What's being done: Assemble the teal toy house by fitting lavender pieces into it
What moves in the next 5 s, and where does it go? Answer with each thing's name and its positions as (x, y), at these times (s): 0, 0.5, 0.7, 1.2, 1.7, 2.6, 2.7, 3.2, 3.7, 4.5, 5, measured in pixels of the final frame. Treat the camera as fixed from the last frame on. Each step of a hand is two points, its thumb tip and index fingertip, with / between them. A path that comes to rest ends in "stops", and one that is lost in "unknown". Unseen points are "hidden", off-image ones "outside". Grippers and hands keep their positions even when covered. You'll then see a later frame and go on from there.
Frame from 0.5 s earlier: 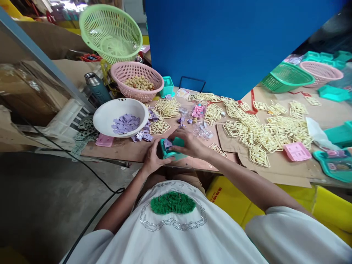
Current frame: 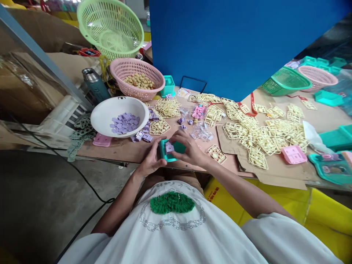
teal toy house: (172, 150) (175, 153) (175, 154) (174, 156) (175, 157) (170, 149) (170, 148) (170, 145) (171, 145) stops
lavender plastic piece: (169, 147) (169, 155) (169, 156) (167, 158) (170, 160) (167, 153) (167, 152) (172, 153) (173, 152) (179, 153) (180, 153)
left hand: (171, 154)/(166, 138) (169, 153)/(166, 144) (168, 153)/(164, 150) (167, 155)/(163, 152) (167, 155)/(164, 154) unknown
right hand: (168, 151)/(168, 145) (174, 157)/(179, 134) (172, 159)/(179, 135) (171, 160)/(178, 135) (172, 157)/(180, 134) (193, 146)/(191, 138) (196, 145)/(192, 143) (199, 148)/(194, 149) (198, 146)/(193, 149) (187, 152)/(185, 156) (188, 153)/(186, 156)

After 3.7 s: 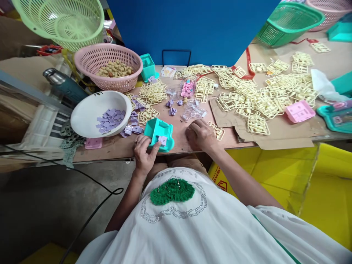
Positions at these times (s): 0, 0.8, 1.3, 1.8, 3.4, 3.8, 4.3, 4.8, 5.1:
lavender plastic piece: (162, 140) (168, 140) (169, 140) (167, 140) (154, 132) (155, 131) (156, 131) (158, 132) (159, 132)
left hand: (159, 142)/(155, 148) (165, 141)/(158, 150) (165, 142)/(159, 149) (163, 141)/(158, 149) (168, 145)/(147, 126) (168, 142)/(150, 127) stops
right hand: (191, 128)/(187, 132) (175, 138)/(174, 142) (175, 139)/(175, 142) (173, 140)/(171, 143) (154, 139)/(148, 130) (153, 143)/(154, 129) (160, 134)/(152, 131) stops

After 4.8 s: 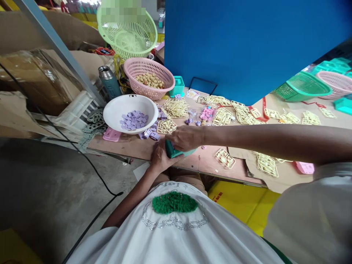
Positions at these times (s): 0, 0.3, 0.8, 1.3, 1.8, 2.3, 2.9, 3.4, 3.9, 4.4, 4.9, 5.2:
teal toy house: (177, 148) (178, 148) (177, 153) (178, 156) (178, 157) (178, 158) (171, 156) (180, 166) (184, 168) (184, 166) (181, 165) (180, 165)
lavender plastic piece: (175, 142) (176, 143) (172, 146) (178, 150) (180, 149) (183, 151) (183, 155) (193, 161) (198, 164) (196, 159) (192, 158) (195, 163)
left hand: (182, 155)/(169, 139) (183, 155)/(169, 138) (172, 162)/(173, 136) (185, 165)/(168, 138) (173, 156)/(171, 143) (174, 158)/(172, 143) (169, 160)/(168, 139) (183, 174)/(171, 156) (188, 185)/(174, 167) (185, 174)/(173, 158) (182, 173)/(172, 157) (178, 172)/(170, 157)
right hand: (173, 145)/(170, 140) (174, 146)/(171, 139) (177, 148)/(172, 144) (174, 154)/(173, 144) (172, 152)/(175, 146) (176, 154)/(184, 152) (192, 161)/(190, 152) (192, 164)/(200, 170) (194, 167)/(203, 173) (191, 157)/(202, 167) (188, 154)/(197, 164) (193, 159)/(200, 167)

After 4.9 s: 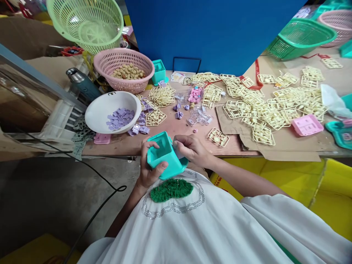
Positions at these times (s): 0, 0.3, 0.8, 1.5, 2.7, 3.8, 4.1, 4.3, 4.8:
teal toy house: (166, 155) (165, 156) (160, 151) (160, 158) (162, 155) (158, 161) (159, 167) (162, 152) (161, 141)
lavender plastic piece: (176, 146) (178, 151) (171, 142) (172, 148) (174, 149) (164, 154) (161, 157) (164, 135) (165, 132)
left hand: (166, 164)/(158, 149) (162, 163)/(156, 150) (164, 159)/(153, 147) (158, 161)/(151, 152) (161, 162)/(153, 151) (141, 149)/(156, 148) unknown
right hand: (171, 143)/(183, 151) (175, 148)/(185, 154) (170, 144)/(172, 148) (162, 156)/(178, 154) (172, 153)/(175, 152) (172, 169)/(166, 151) (168, 164)/(152, 153) (164, 142)/(161, 136) (160, 137)/(163, 131)

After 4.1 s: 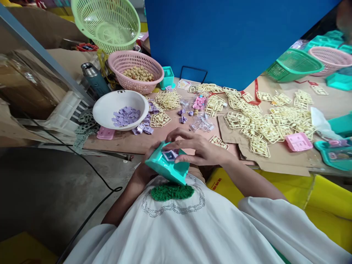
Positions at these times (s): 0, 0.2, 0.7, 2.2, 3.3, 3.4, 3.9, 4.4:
teal toy house: (167, 164) (167, 152) (165, 142) (165, 141) (167, 139) (167, 139) (167, 137) (181, 141)
lavender plastic piece: (170, 155) (172, 135) (170, 133) (165, 132) (167, 130) (166, 130) (167, 129) (173, 140)
right hand: (176, 162)/(161, 150) (172, 141)/(169, 135) (165, 137)/(168, 132) (165, 136)/(165, 134) (170, 150)/(171, 136) (169, 150)/(170, 137) (170, 149)/(169, 139) (190, 130)/(185, 134)

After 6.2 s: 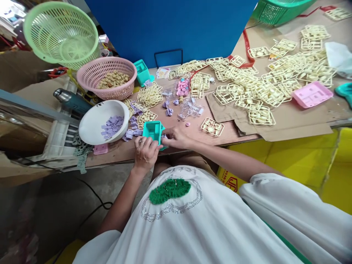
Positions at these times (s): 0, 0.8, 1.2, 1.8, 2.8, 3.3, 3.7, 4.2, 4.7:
teal toy house: (153, 135) (153, 134) (155, 135) (159, 143) stops
lavender plastic piece: (164, 139) (164, 139) (166, 140) (158, 140) (159, 136) (157, 137) (155, 139) (157, 142) (153, 143)
left hand: (160, 144)/(158, 148) (162, 143)/(158, 148) (162, 144)/(159, 148) (148, 136)/(148, 148) (147, 131)/(148, 145) (148, 129)/(152, 139) (150, 129)/(150, 141) (153, 133)/(152, 139) (152, 146)/(153, 135)
right hand: (159, 140)/(167, 142) (161, 141)/(164, 142) (161, 142)/(167, 144) (161, 150)/(156, 136) (162, 139)/(156, 133) (159, 139)/(153, 135) (158, 145)/(151, 143) (158, 143)/(152, 141) (154, 146)/(148, 141)

